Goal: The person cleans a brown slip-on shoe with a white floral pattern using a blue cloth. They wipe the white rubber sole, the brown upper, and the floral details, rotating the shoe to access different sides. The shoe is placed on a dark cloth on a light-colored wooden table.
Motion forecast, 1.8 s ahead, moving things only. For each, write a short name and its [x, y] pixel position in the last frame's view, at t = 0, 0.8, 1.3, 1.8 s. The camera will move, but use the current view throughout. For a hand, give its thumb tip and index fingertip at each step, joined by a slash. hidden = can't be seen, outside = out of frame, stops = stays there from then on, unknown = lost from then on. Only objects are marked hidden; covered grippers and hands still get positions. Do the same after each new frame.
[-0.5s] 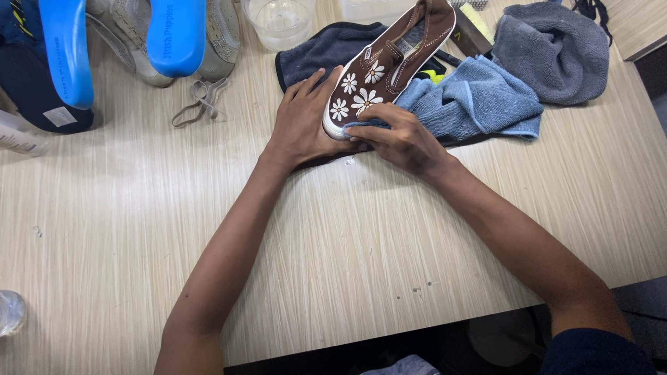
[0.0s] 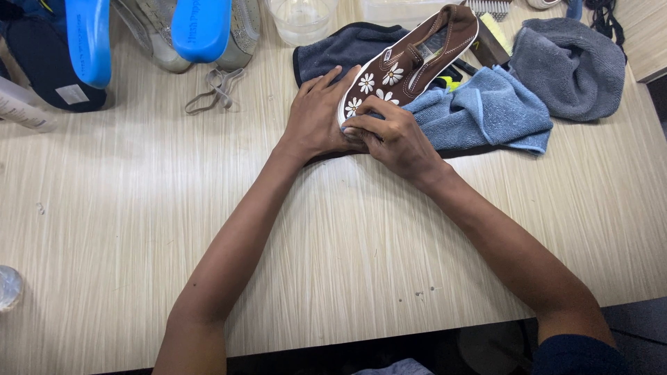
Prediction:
left hand: [367, 140]/[357, 66] [367, 131]/[359, 65] [375, 141]/[357, 65] [377, 150]/[357, 65]
right hand: [356, 128]/[346, 125] [344, 140]/[340, 123] [358, 129]/[342, 120] [354, 129]/[347, 129]

